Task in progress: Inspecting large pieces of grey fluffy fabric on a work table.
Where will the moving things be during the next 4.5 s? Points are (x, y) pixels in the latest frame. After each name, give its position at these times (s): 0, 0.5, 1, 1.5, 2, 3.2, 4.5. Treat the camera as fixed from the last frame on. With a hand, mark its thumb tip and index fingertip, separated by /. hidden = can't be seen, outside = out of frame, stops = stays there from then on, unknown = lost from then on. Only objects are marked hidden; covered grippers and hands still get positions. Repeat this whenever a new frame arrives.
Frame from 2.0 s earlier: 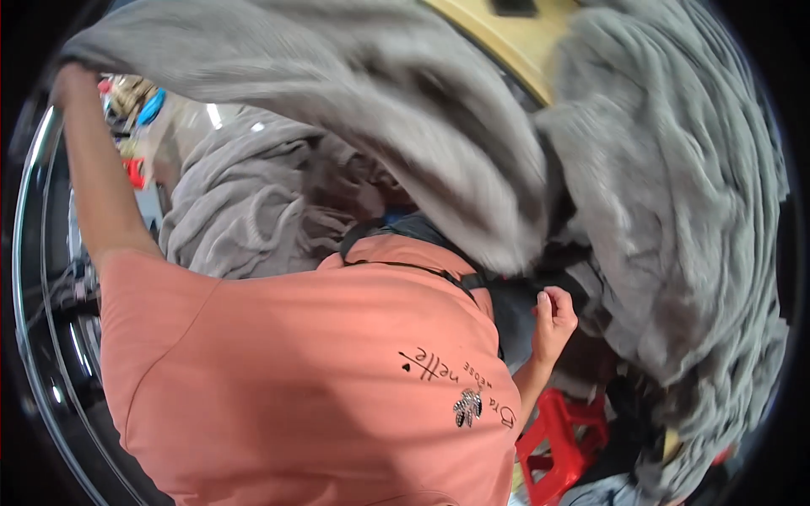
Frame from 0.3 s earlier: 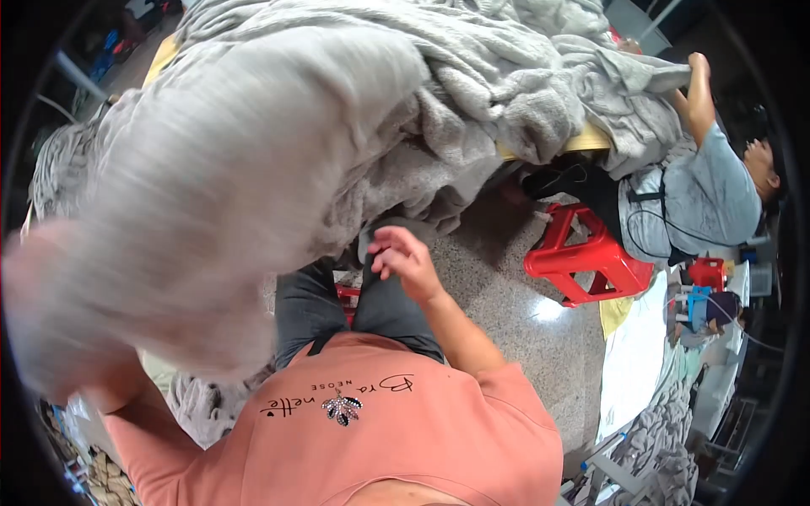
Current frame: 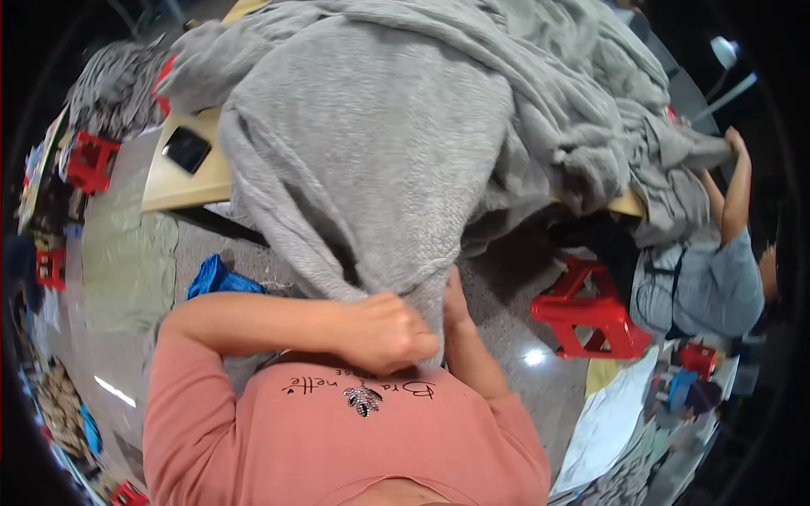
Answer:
grey fluffy knit cardigan: (367, 177) (387, 162) (406, 164) (398, 188) (402, 282) (404, 354) (382, 255)
left hand: (407, 352)/(408, 342) (247, 166)/(236, 159) (390, 341)/(389, 330) (343, 178)/(350, 164) (247, 357)/(253, 335) (431, 341)/(443, 334) (356, 285)/(357, 258)
right hand: (426, 270)/(412, 253) (467, 280)/(468, 272) (450, 242)/(484, 213) (368, 347)/(357, 339) (430, 336)/(426, 335) (391, 381)/(389, 366) (370, 283)/(371, 264)

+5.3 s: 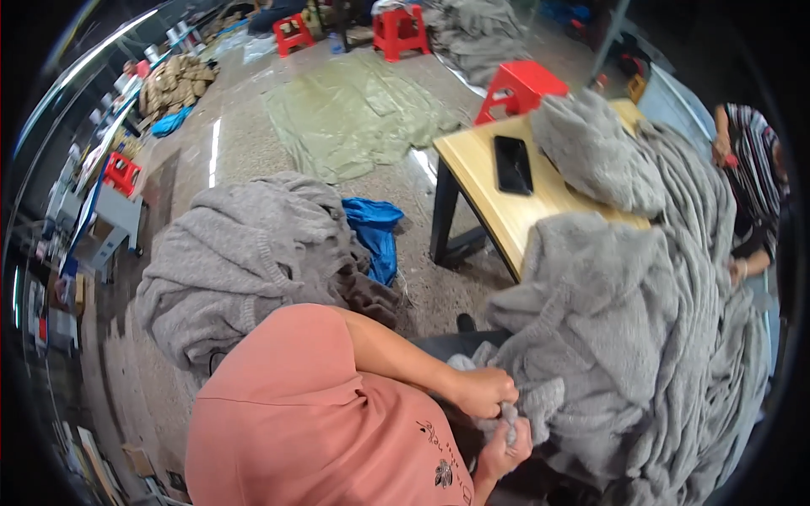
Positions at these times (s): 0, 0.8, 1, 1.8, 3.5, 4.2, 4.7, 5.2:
grey fluffy knit cardigan: (521, 398) (520, 414) (511, 411) (523, 414) (526, 397) (506, 423) (508, 419) (512, 417)
left hand: (496, 412)/(499, 406) (512, 401)/(514, 402) (531, 341)/(536, 341) (506, 410)/(508, 413) (492, 376)/(513, 379) (509, 392)/(512, 393) (511, 408)/(508, 408) (529, 381)/(526, 383)
right hand: (506, 420)/(508, 421) (516, 411)/(525, 408) (512, 434)/(526, 428) (503, 430)/(511, 425) (507, 399)/(513, 391) (535, 439)/(550, 430) (523, 412)/(525, 408) (525, 431)/(544, 428)

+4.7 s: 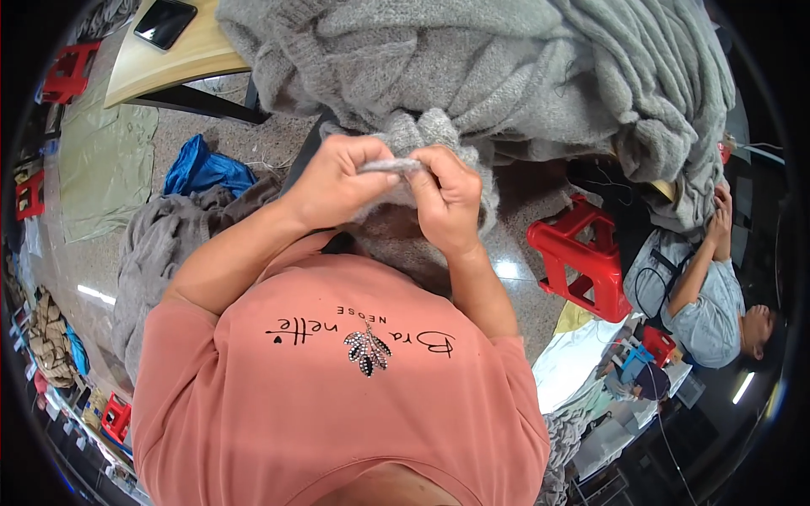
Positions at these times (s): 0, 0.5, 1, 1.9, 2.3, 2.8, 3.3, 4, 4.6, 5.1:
grey fluffy knit cardigan: (405, 196) (409, 189) (411, 193) (408, 166) (403, 183) (406, 175) (406, 166) (404, 159) (416, 193) (413, 202)
left hand: (394, 183)/(391, 185) (374, 139)/(372, 144) (372, 131)/(373, 136) (400, 183)/(403, 178) (385, 189)/(393, 184) (378, 189)/(390, 185) (386, 189)/(390, 188) (378, 186)/(387, 181) (245, 146)/(257, 126) (346, 176)/(338, 173)
right hand: (416, 172)/(410, 167) (451, 183)/(467, 161) (484, 195)/(489, 177) (425, 195)/(415, 182) (423, 199)/(410, 184) (418, 205)/(410, 190) (422, 210)/(416, 192) (425, 200)/(412, 179) (503, 213)/(499, 201) (478, 204)/(470, 185)

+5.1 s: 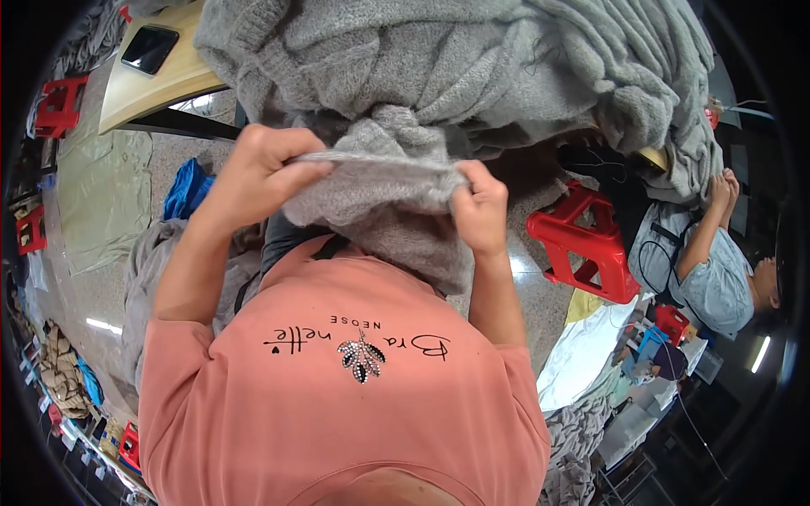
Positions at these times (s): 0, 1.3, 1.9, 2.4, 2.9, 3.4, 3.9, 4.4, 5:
grey fluffy knit cardigan: (392, 190) (381, 182) (389, 190) (393, 175) (385, 156) (381, 154) (381, 154) (382, 151) (371, 147)
left hand: (323, 170)/(315, 168) (391, 179)/(389, 175) (325, 147)/(329, 142) (373, 171)/(373, 163) (375, 185)/(383, 185) (381, 182)/(384, 186) (369, 188)/(378, 171) (360, 185)/(374, 175) (365, 191)/(376, 177)
right hand: (461, 187)/(450, 169) (398, 173)/(395, 171) (435, 209)/(436, 193) (436, 212)/(428, 190) (383, 217)/(376, 207) (407, 194)/(402, 180) (400, 193)/(390, 172) (397, 203)/(393, 186) (404, 188)/(397, 169)

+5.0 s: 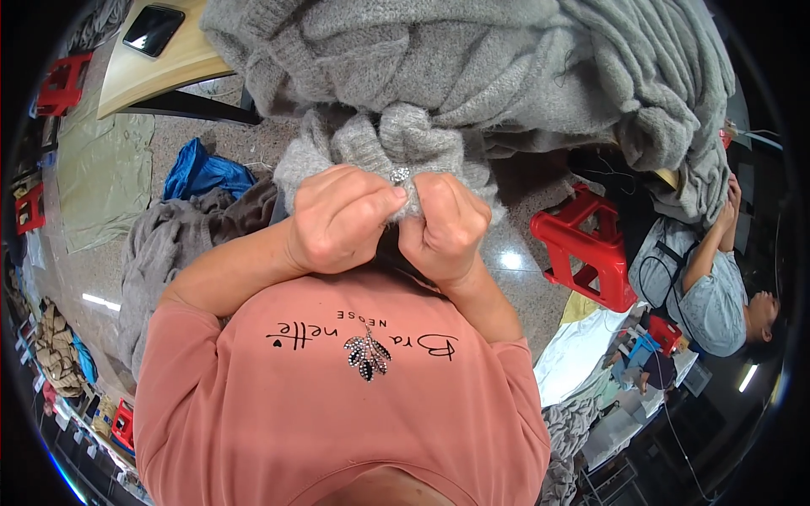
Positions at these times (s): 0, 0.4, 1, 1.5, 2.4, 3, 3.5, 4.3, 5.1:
grey fluffy knit cardigan: (392, 158) (395, 206) (335, 180) (353, 186) (390, 194) (394, 188) (389, 191) (379, 185) (383, 182)
left hand: (382, 206)/(397, 195) (373, 189)/(374, 177) (389, 177)/(392, 172) (396, 176)/(387, 174) (394, 127)/(393, 125) (403, 172)/(405, 174) (388, 175)/(391, 165) (378, 163)/(375, 163) (372, 175)/(376, 168)
right hand: (422, 202)/(418, 184) (443, 195)/(437, 177) (410, 181)/(412, 184) (413, 153)/(411, 147) (499, 192)/(485, 165) (428, 202)/(421, 187) (420, 180)/(409, 159) (404, 174)/(396, 156) (411, 182)/(396, 163)

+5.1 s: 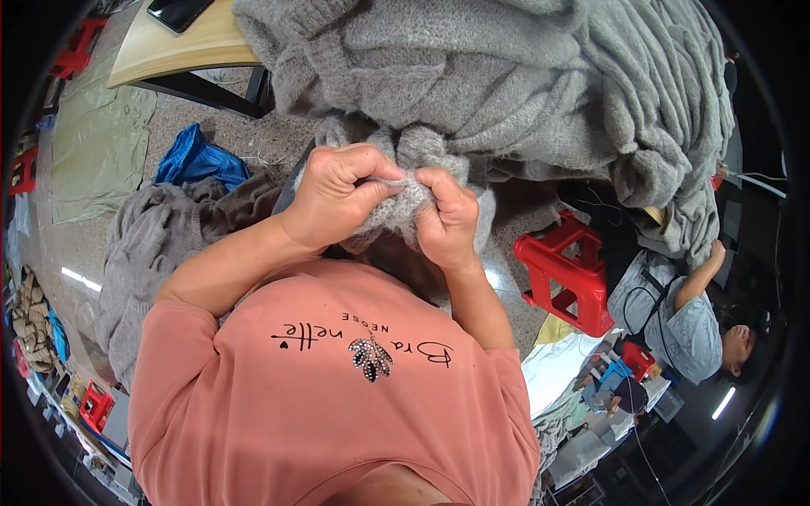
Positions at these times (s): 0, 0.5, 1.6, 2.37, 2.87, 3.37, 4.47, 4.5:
grey fluffy knit cardigan: (399, 196) (411, 173) (409, 167) (419, 184) (424, 182) (410, 204) (416, 230) (406, 226)
left hand: (389, 188)/(395, 182) (393, 187)/(400, 184) (377, 178)/(391, 174) (376, 203)/(387, 198) (382, 208)/(393, 208) (374, 157)/(371, 159) (366, 223)/(397, 185) (355, 223)/(384, 189)
right hand: (423, 199)/(413, 179) (421, 217)/(423, 196) (410, 187)/(401, 168) (416, 226)/(410, 200) (401, 237)/(408, 222) (493, 210)/(491, 189) (428, 290)/(441, 266) (430, 286)/(440, 263)

